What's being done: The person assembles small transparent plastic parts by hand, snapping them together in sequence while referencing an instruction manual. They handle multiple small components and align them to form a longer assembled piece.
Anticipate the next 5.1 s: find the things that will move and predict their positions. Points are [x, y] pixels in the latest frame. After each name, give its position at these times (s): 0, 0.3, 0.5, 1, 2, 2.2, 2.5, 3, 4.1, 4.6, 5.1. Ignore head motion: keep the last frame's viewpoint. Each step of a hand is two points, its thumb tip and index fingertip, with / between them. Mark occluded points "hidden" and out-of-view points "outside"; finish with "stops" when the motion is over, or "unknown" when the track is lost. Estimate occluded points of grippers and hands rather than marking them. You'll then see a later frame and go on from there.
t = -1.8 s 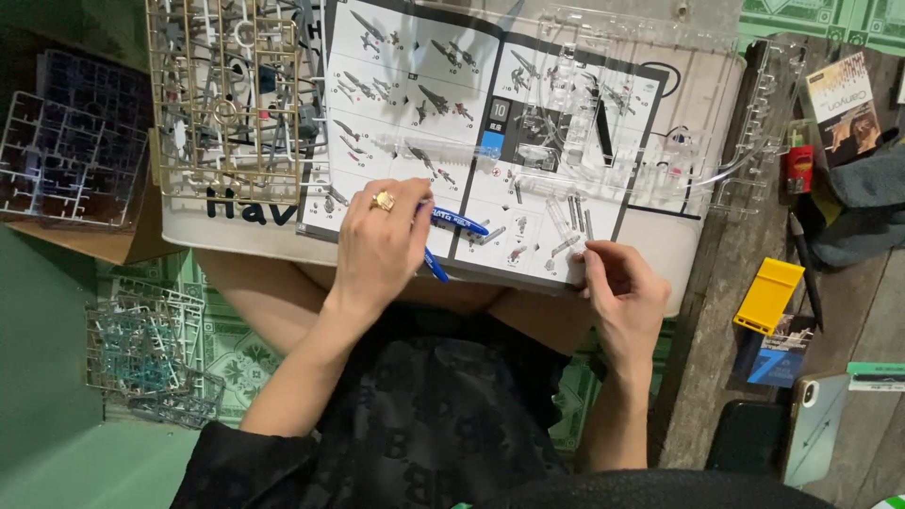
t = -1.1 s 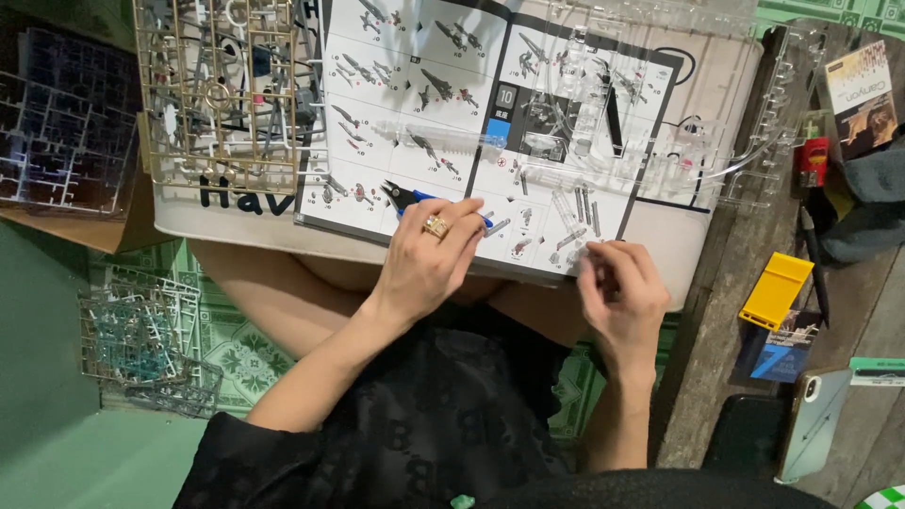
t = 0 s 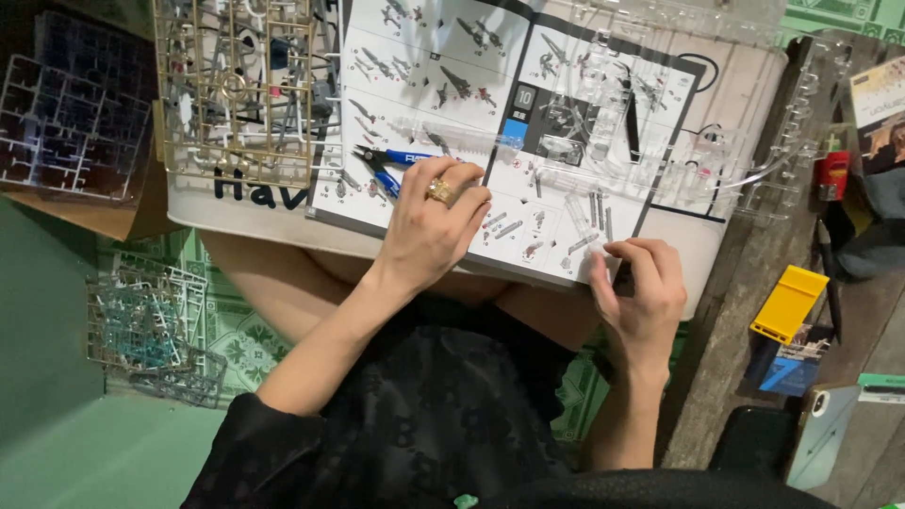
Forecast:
long clear plastic arm piece: [577, 216] [577, 216] [577, 216] hidden hidden [567, 245] [491, 294] [471, 312] [466, 305] [470, 315] [463, 317]
small clear plastic toothed joint: hidden hidden hidden hidden hidden hidden hidden [487, 319] [489, 319] [495, 330] [510, 325]
left hand: [493, 201]/[486, 193] [491, 197]/[492, 188] [492, 198]/[496, 192] [569, 230]/[588, 220] [579, 229]/[599, 212] [554, 271]/[542, 228] [507, 319]/[510, 314] [482, 321]/[480, 320] [477, 324]/[488, 300] [473, 324]/[488, 308] [474, 328]/[483, 310]
right hand: [598, 249]/[610, 250] [599, 249]/[607, 248] [601, 249]/[606, 242] [597, 245]/[596, 238] [592, 253]/[596, 248] [587, 281]/[594, 276] [510, 327]/[514, 317] [489, 323]/[487, 318] [495, 325]/[493, 323] [502, 335]/[499, 324] [512, 329]/[518, 319]

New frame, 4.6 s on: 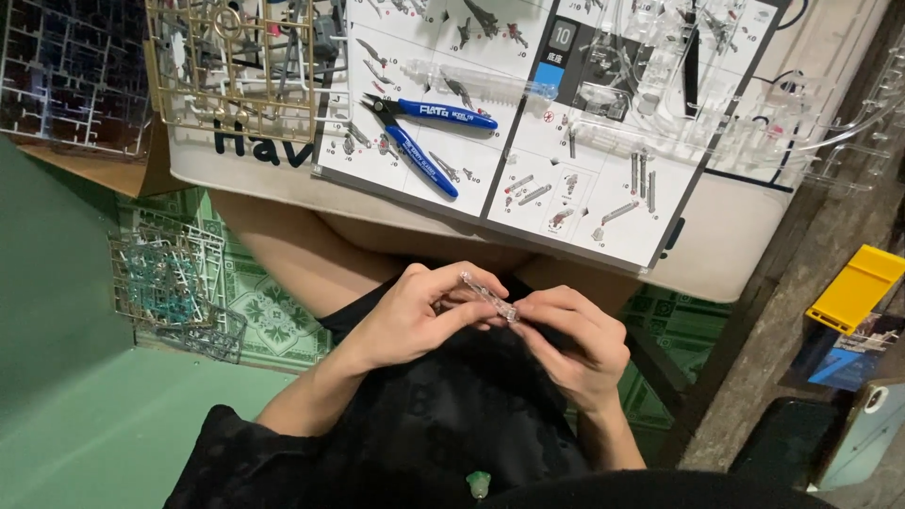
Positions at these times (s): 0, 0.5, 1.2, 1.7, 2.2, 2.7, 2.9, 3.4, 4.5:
long clear plastic arm piece: [485, 294] [477, 297] [475, 289] [464, 281] [450, 297] [451, 329] [453, 338] stops
small clear plastic toothed joint: [512, 314] [529, 309] [506, 307] [489, 294] [486, 301] [487, 328] [488, 334] [492, 353] [494, 348]
left hand: [487, 306]/[504, 288] [487, 311]/[498, 291] [482, 307]/[494, 280] [488, 308]/[486, 277] [482, 308]/[479, 289] [474, 340]/[479, 319] [474, 349]/[477, 324] [473, 362]/[484, 340] [476, 355]/[486, 344]
right hand: [520, 319]/[517, 308] [531, 313]/[539, 303] [516, 312]/[513, 308] [494, 304]/[484, 305] [491, 306]/[482, 306] [492, 341]/[489, 332] [496, 346]/[494, 335] [501, 363]/[499, 362] [502, 348]/[502, 362]

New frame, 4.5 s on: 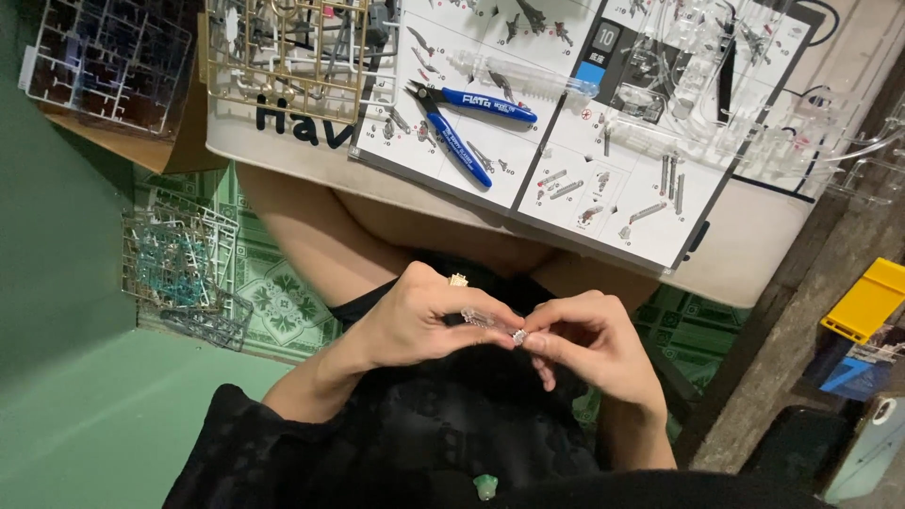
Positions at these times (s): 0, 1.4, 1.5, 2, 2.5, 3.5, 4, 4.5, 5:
long clear plastic arm piece: [486, 322] [481, 292] [481, 287] [476, 306] [476, 338] [467, 369] [467, 374] [470, 393] [508, 378]
small clear plastic toothed joint: [519, 336] [518, 313] [517, 305] [512, 316] [512, 336] [513, 361] [520, 370] [528, 387] [525, 375]
left hand: [505, 340]/[516, 329] [500, 325]/[506, 300] [501, 319]/[505, 298] [499, 326]/[506, 303] [499, 349]/[511, 322] [509, 361]/[515, 348] [515, 379]/[523, 352] [518, 394]/[526, 375] [516, 379]/[514, 364]
right hand: [527, 337]/[526, 351] [529, 314]/[530, 306] [529, 306]/[529, 297] [513, 332]/[520, 313] [517, 336]/[520, 329] [509, 358]/[523, 352] [520, 371]/[528, 358] [519, 392]/[530, 369] [527, 385]/[542, 364]

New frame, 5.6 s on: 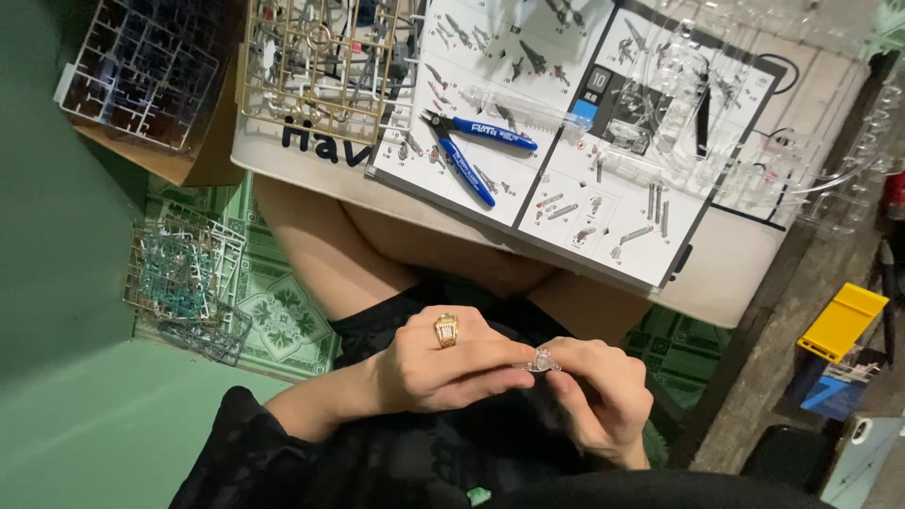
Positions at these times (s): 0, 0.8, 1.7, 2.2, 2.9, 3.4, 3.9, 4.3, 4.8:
long clear plastic arm piece: [523, 365] [506, 365] [498, 349] [495, 341] hidden hidden hidden hidden hidden
small clear plastic toothed joint: [543, 362] [525, 367] [518, 361] [513, 346] [496, 333] [525, 322] [525, 335] [520, 327] [511, 329]
left hand: [529, 372]/[526, 351] [521, 374]/[527, 359] [511, 354]/[520, 331] [491, 347]/[490, 333] [487, 346]/[474, 336] [508, 313]/[514, 291] [514, 335]/[511, 323] [512, 331]/[502, 329] [494, 326]/[506, 309]
right hand: [544, 380]/[539, 361] [524, 363]/[523, 356] [523, 372]/[511, 366] [513, 358]/[514, 341] [498, 346]/[492, 335] [533, 337]/[524, 324] [536, 338]/[521, 322] [533, 328]/[504, 324] [523, 313]/[512, 352]

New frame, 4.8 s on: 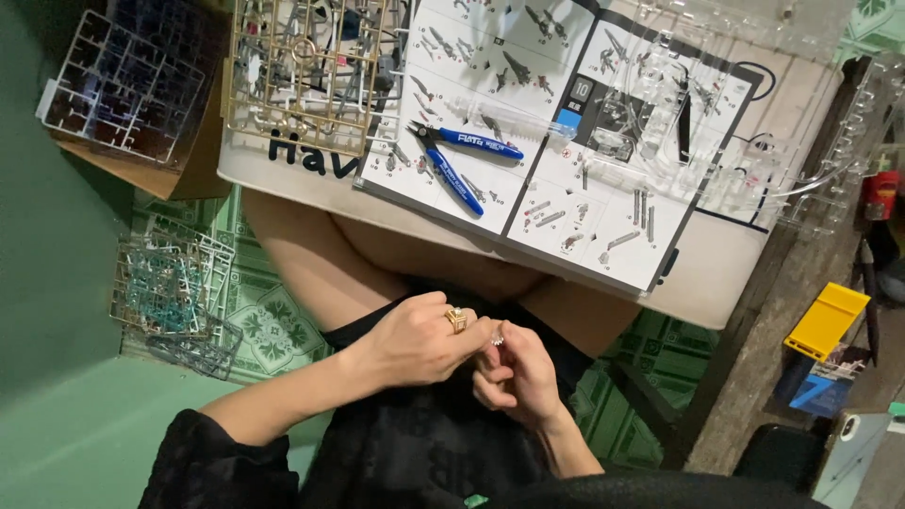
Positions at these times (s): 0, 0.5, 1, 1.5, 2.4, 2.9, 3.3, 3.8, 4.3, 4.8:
long clear plastic arm piece: hidden hidden hidden hidden hidden hidden hidden [442, 247] [461, 245] [475, 238]
small clear plastic toothed joint: [498, 339] [501, 351] [493, 336] [485, 321] [468, 318] [469, 308] [461, 309] [450, 238] [467, 213] [484, 207]
left hand: [481, 337]/[492, 319] [489, 346]/[483, 337] [487, 356]/[473, 349] [481, 329]/[466, 323] [465, 316]/[445, 320] [460, 299]/[466, 310] [452, 304]/[458, 307] [425, 253]/[456, 257] [451, 228]/[484, 232] [467, 229]/[498, 225]
right hand: [509, 322]/[500, 361] [506, 356]/[502, 343] [499, 363]/[484, 361] [487, 324]/[486, 329] [467, 324]/[474, 337] [470, 313]/[482, 336] [464, 311]/[477, 334] [551, 214]/[547, 199] [552, 206]/[550, 204] [568, 258]/[574, 249]

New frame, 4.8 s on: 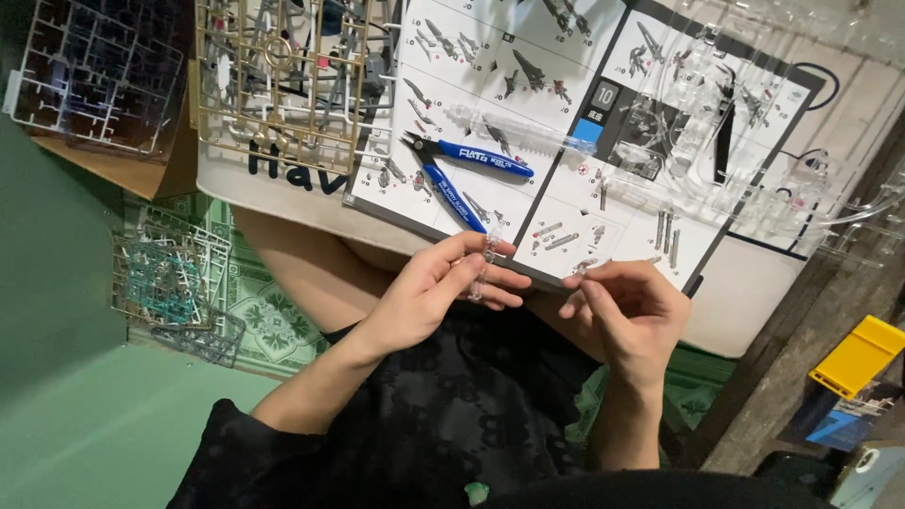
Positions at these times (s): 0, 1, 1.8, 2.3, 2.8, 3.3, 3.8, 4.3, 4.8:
long clear plastic arm piece: [484, 264] [517, 320] [523, 322] [482, 279] [482, 247] [499, 255] [522, 280] [527, 313] [527, 334]
small clear plastic toothed joint: [495, 229] [538, 289] [545, 303] [498, 268] [497, 238] [514, 249] [555, 268] [563, 307] [568, 327]
tiny clear plastic clip: [581, 273] [547, 314] [542, 319] [586, 308] [606, 277] [586, 276] [536, 289] [542, 313] [545, 329]
left hand: [475, 256]/[510, 247] [509, 324]/[542, 295] [506, 329]/[538, 308] [468, 285]/[494, 263] [473, 257]/[492, 236] [487, 265]/[510, 243] [521, 287]/[542, 264] [525, 326]/[550, 294] [529, 347]/[550, 317]
right hand: [587, 283]/[594, 274] [558, 323]/[561, 314] [552, 330]/[561, 325] [593, 316]/[599, 305] [613, 282]/[618, 267] [595, 286]/[604, 272] [547, 296]/[582, 243] [549, 325]/[586, 248] [549, 339]/[579, 258]

